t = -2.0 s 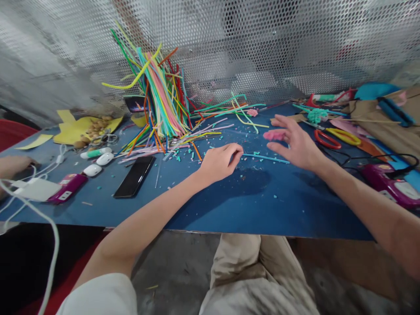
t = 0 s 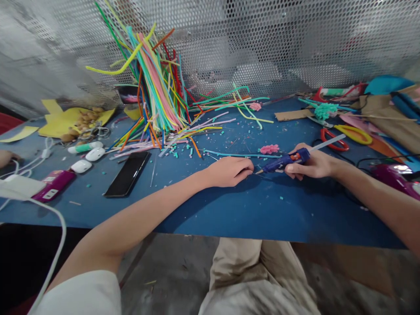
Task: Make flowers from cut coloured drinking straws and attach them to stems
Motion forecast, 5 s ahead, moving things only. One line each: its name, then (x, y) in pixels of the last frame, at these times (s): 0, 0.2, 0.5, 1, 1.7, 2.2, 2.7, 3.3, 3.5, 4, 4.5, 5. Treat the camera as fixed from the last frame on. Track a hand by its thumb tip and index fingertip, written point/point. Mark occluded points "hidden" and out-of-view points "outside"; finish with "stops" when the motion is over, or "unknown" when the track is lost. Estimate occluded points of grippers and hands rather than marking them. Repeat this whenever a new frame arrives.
dark blue hot glue gun: (286, 161) (285, 162) (285, 161) (284, 162) (286, 162) (284, 162) (302, 125) (306, 138) stops
long light blue straw: (247, 156) (247, 156) (247, 156) (247, 156) (247, 156) (247, 156) (247, 156) (250, 156) (248, 152) (301, 98) (316, 93) (305, 85)
thin wire stem: (258, 173) (258, 174) (257, 173) (257, 173) (258, 173) (257, 173) (258, 170) (244, 135) (239, 128) (248, 136) (262, 161) (260, 163)
left hand: (250, 172)/(251, 175) (250, 172)/(251, 175) (250, 172)/(251, 175) (250, 172)/(251, 175) (249, 171)/(250, 174) (249, 171)/(250, 175) (249, 169)/(249, 172) (233, 139)/(233, 139) (228, 133)/(229, 133) (233, 140)/(234, 139) (254, 163)/(254, 162) (255, 164)/(255, 163)
right hand: (285, 174)/(295, 179) (283, 174)/(296, 179) (282, 175)/(295, 179) (282, 175)/(295, 179) (283, 176)/(296, 179) (282, 176)/(296, 178) (300, 139)/(308, 123) (282, 155)/(284, 153) (280, 154)/(283, 157) (290, 134)/(288, 128) (276, 149)/(276, 147) (267, 159)/(262, 158)

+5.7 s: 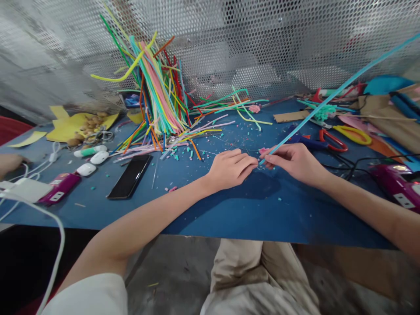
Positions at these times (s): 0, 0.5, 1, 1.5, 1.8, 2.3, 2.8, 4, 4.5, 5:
long light blue straw: (335, 94) (336, 92) (315, 93) (299, 106) (296, 110) (289, 118) (298, 108) (346, 108) (296, 126) (289, 125)
right hand: (266, 158)/(262, 159) (264, 162)/(261, 161) (263, 165)/(260, 160) (263, 164)/(260, 157) (263, 166)/(261, 156) (262, 166)/(261, 155) (262, 166)/(263, 155) (261, 167)/(260, 147) (262, 163)/(265, 143) (263, 165)/(265, 139)

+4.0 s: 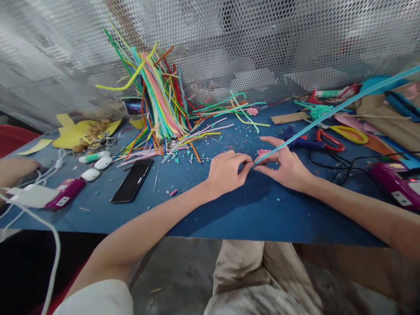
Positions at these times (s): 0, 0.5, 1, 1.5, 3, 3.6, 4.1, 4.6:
long light blue straw: (335, 110) (290, 128) (283, 128) (321, 106) (294, 96) (249, 137) stops
left hand: (252, 165)/(250, 165) (251, 167)/(255, 162) (246, 164)/(256, 163) (253, 167)/(253, 166) (247, 162)/(248, 164) (243, 164)/(246, 164) (238, 165)/(245, 164) (248, 145)/(249, 146)
right hand: (258, 169)/(257, 149) (260, 164)/(262, 144) (260, 167)/(262, 141) (258, 168)/(263, 140) (261, 168)/(257, 150) (281, 148)/(275, 146) (276, 152)/(268, 154) (269, 158)/(261, 161)

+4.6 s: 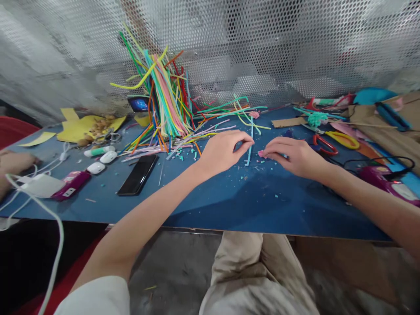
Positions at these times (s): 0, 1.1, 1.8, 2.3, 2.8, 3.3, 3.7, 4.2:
thin wire stem: hidden (252, 158) (249, 163) (249, 163) (252, 158) (255, 165) (254, 166) (255, 169)
left hand: (250, 144)/(252, 146) (248, 160)/(250, 158) (244, 163)/(244, 162) (244, 164)/(244, 162) (246, 160)/(248, 160) (251, 166)/(251, 165) (251, 167)/(250, 166) (255, 169)/(252, 166)
right hand: (269, 157)/(262, 159) (259, 166)/(257, 145) (257, 177)/(253, 146) (258, 176)/(253, 146) (261, 163)/(255, 163) (259, 165)/(258, 168) (258, 168)/(257, 167) (259, 171)/(260, 171)

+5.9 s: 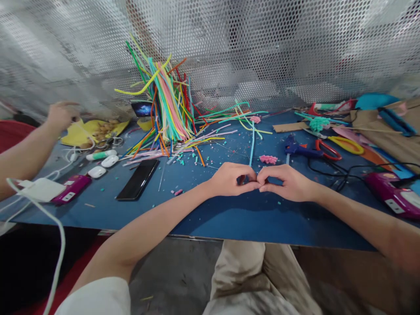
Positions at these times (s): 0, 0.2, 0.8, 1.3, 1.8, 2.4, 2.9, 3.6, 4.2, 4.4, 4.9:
thin wire stem: (259, 185) (260, 183) (258, 174) (258, 173) (261, 178) (261, 173) (258, 174) (259, 178) (259, 181) (258, 180) (257, 175)
left hand: (260, 187)/(254, 184) (260, 184)/(255, 183) (258, 177)/(254, 177) (257, 176)/(252, 175) (260, 182)/(256, 179) (260, 177)/(261, 173) (259, 175)/(256, 175) (259, 178)/(258, 179) (256, 182)/(257, 183) (256, 181)/(256, 182) (255, 177)/(254, 177)
right hand: (261, 191)/(262, 190) (262, 188)/(264, 186) (262, 177)/(261, 177) (262, 176)/(262, 177) (266, 178)/(267, 183) (263, 175)/(264, 176) (261, 173)/(265, 173) (262, 178)/(263, 176) (261, 182)/(263, 178) (261, 181)/(263, 178) (262, 179)/(260, 177)

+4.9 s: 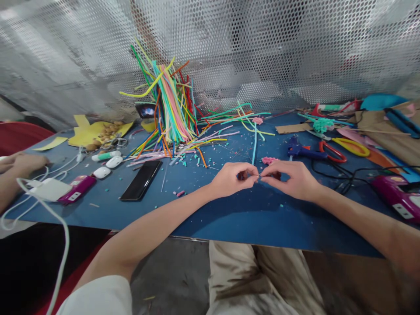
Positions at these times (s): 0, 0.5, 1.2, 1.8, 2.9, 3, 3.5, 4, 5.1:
left hand: (257, 179)/(256, 179) (256, 177)/(255, 177) (257, 181)/(257, 180) (256, 179)/(257, 179) (258, 181)/(260, 179) (257, 181)/(260, 178) (258, 181)/(260, 180) (254, 179)/(257, 180) (244, 170)/(244, 174)

